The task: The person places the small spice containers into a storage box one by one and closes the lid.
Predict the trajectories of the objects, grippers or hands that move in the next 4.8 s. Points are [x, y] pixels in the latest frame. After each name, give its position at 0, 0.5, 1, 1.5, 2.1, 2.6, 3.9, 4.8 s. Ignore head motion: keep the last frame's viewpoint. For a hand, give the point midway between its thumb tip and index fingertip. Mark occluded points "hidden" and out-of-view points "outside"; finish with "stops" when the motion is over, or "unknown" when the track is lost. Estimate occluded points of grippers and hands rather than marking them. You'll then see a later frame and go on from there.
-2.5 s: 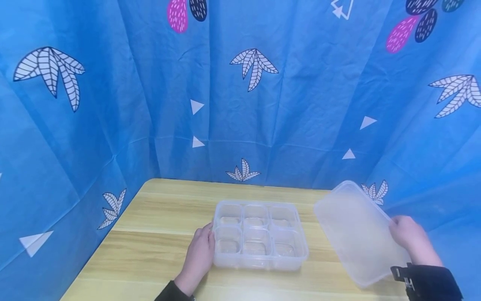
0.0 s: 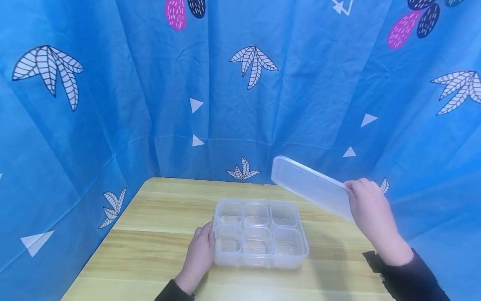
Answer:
translucent plastic lid: [319, 189] [295, 186] [274, 190] [263, 195] [256, 201] [255, 208] [259, 221] [258, 225]
right hand: [341, 190] [320, 189] [303, 194] [292, 198] [281, 206] [280, 215] [276, 242] [273, 254]

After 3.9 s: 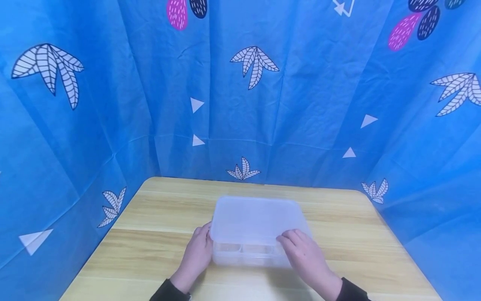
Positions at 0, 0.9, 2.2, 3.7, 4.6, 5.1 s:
left hand: [207, 226] [205, 226] [204, 227] [209, 207] [211, 212] [211, 212]
right hand: [276, 241] [273, 253] [276, 253] [295, 213] [296, 217] [298, 216]

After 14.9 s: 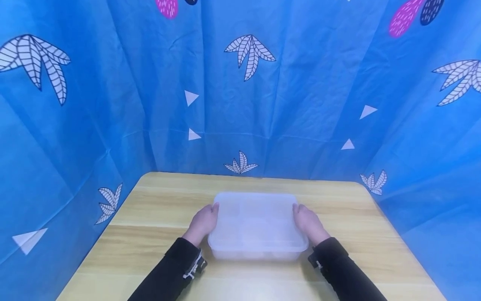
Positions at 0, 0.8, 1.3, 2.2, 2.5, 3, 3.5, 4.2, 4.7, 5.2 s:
left hand: [210, 207] [210, 206] [210, 206] [210, 207] [209, 211] [208, 218] [212, 234] [211, 239] [210, 233] [210, 221]
right hand: [293, 205] [292, 206] [292, 205] [293, 205] [293, 206] [293, 206] [287, 196] [285, 197] [293, 203] [299, 211]

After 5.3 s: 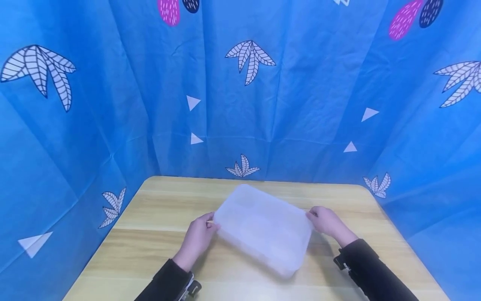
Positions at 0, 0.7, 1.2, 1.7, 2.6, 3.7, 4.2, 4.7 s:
left hand: [212, 221] [219, 207] [225, 199] [232, 194] [234, 193] [235, 208] stops
right hand: [303, 218] [308, 237] [307, 248] [299, 253] [297, 255] [294, 218] [291, 209] [292, 206]

